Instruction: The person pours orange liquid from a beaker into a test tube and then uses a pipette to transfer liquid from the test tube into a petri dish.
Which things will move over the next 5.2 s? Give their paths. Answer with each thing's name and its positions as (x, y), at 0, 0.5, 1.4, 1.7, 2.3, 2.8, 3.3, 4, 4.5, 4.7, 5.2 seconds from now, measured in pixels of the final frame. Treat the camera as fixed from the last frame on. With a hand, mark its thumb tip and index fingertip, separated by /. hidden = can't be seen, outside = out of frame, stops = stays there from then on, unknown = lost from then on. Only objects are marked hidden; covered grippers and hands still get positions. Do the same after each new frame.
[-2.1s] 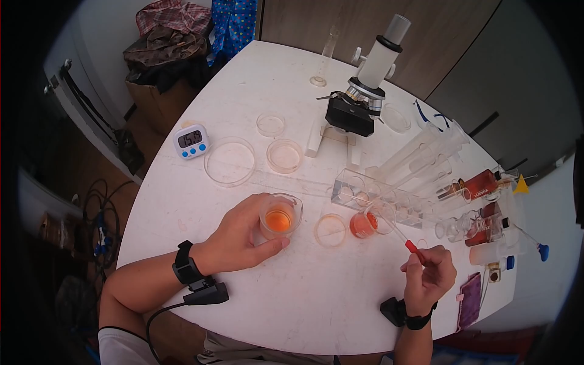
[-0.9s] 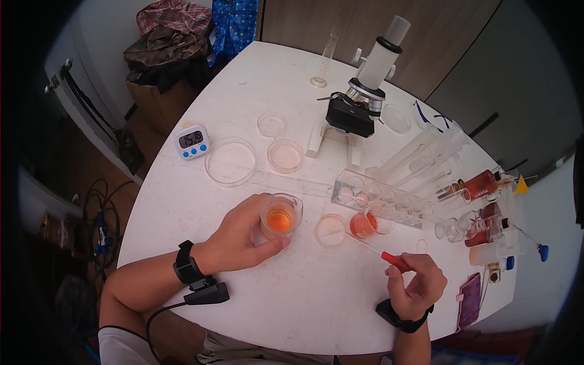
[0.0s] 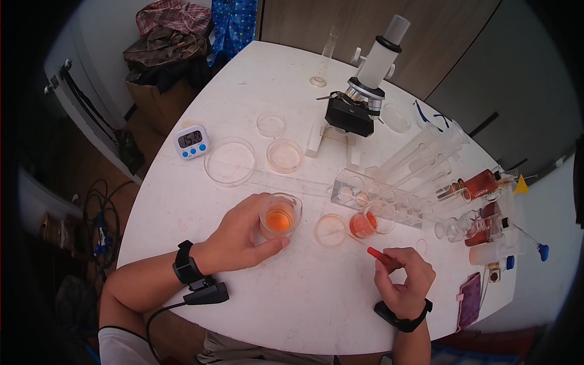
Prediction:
right hand: (377, 263)/(386, 253) (375, 263)/(381, 254) (359, 273)/(358, 262) (354, 277)/(353, 265) (354, 276)/(356, 262) (357, 275)/(358, 263) (357, 279)/(359, 267) (357, 278)/(360, 262) (360, 279)/(358, 263) (361, 280)/(358, 263) (373, 271)/(373, 253)

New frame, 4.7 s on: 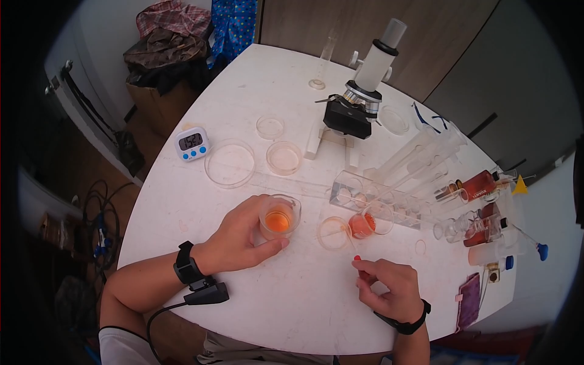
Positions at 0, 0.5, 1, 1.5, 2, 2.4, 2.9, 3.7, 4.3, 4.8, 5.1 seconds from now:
small glass beaker with flared spout: (279, 218) (277, 217) (278, 216) (287, 219) (292, 224) (288, 220) (298, 217) (307, 217) (311, 228) (317, 233) (316, 234)
glass pipette with red bulb: (354, 251) (365, 249) (367, 251) (366, 255) (367, 251) (368, 254) (368, 254) (371, 251) (365, 246) stops
left hand: (285, 244)/(288, 209) (285, 245)/(287, 210) (288, 244)/(289, 215) (294, 243)/(296, 208) (295, 248)/(304, 200) (292, 243)/(288, 203) (296, 240)/(303, 204) (299, 240)/(313, 200) (303, 248)/(315, 215) (306, 252)/(323, 218) (301, 254)/(321, 222)
right hand: (360, 280)/(356, 263) (371, 271)/(371, 253) (369, 273)/(371, 255) (370, 276)/(370, 258) (370, 269)/(370, 252) (369, 274)/(370, 256) (370, 271)/(370, 256) (371, 269)/(373, 252) stops

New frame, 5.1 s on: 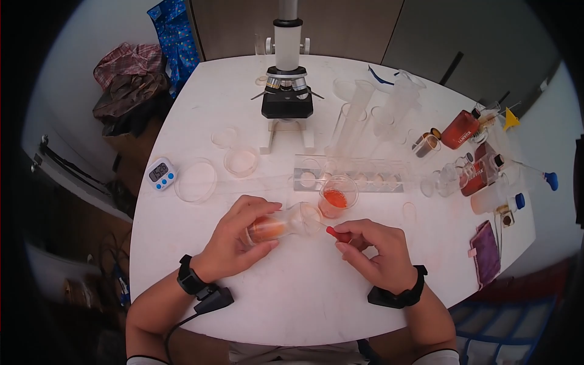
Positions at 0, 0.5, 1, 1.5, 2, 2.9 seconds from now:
right hand: (342, 246)/(339, 228) (340, 249)/(339, 234) (339, 253)/(341, 240) (338, 251)/(337, 236) stops

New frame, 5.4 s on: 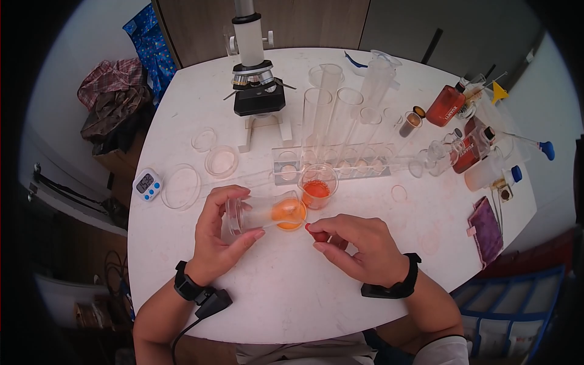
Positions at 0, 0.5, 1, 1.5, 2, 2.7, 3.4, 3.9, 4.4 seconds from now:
small glass beaker with flared spout: (264, 212) (263, 213) (263, 213) (262, 215) (263, 216) (261, 216) (229, 195) (215, 193) (214, 189)
left hand: (261, 236)/(244, 191) (257, 235)/(245, 195) (257, 236)/(245, 197) (258, 238)/(245, 199) (257, 239)/(243, 198) (258, 239)/(243, 199) (208, 200)/(217, 192) (177, 190)/(216, 197) (199, 200)/(221, 187)

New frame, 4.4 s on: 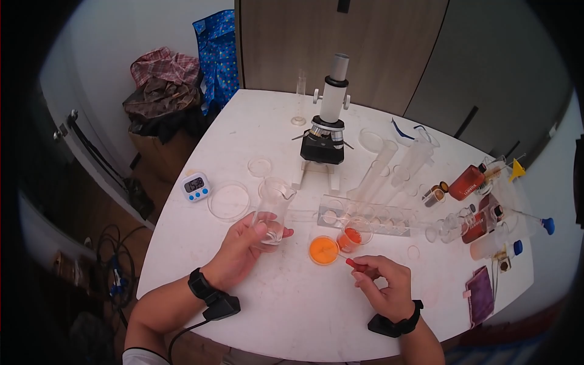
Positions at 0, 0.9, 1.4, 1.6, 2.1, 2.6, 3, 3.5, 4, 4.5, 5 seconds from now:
small glass beaker with flared spout: (272, 214) (267, 224) (269, 227) stops
glass pipette with red bulb: (344, 258) (343, 257) (344, 256) (345, 256) (347, 257) (348, 257) (343, 261) (341, 260) (344, 257) (380, 245) (378, 242)
left hand: (260, 219)/(275, 214) (280, 243)/(273, 214) (280, 246)/(275, 217) (282, 247)/(275, 214) (261, 255)/(275, 214) stops
right hand: (357, 275)/(355, 261) (358, 275)/(354, 261) (361, 272)/(356, 261) (360, 271)/(356, 259) (364, 270)/(360, 260) (368, 268)/(362, 262) (361, 270)/(355, 266) (359, 271)/(353, 266) (360, 273)/(357, 261) (397, 266)/(399, 251) (397, 258)/(396, 248)

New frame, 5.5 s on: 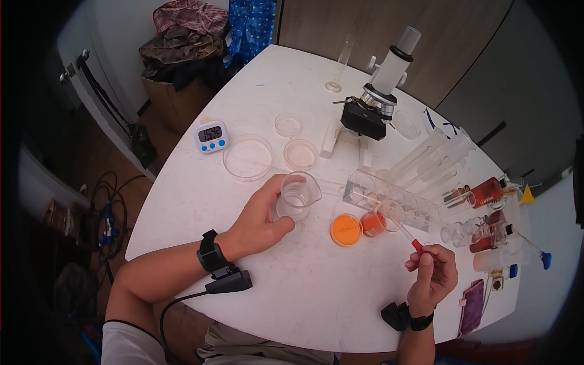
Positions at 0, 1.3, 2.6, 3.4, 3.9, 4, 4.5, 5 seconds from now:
glass pipette with red bulb: (409, 236) (401, 240) (366, 246) (366, 247) (365, 248) (367, 247) (393, 243) (406, 233)
left hand: (286, 224)/(304, 183) (287, 222)/(305, 183) (301, 224)/(300, 168) (303, 224)/(307, 184) (302, 222)/(305, 181) (301, 222)/(304, 181) (302, 222)/(306, 188) (302, 223)/(306, 190)
right hand: (426, 254)/(425, 247) (420, 259)/(417, 251) (380, 266)/(378, 252) unknown

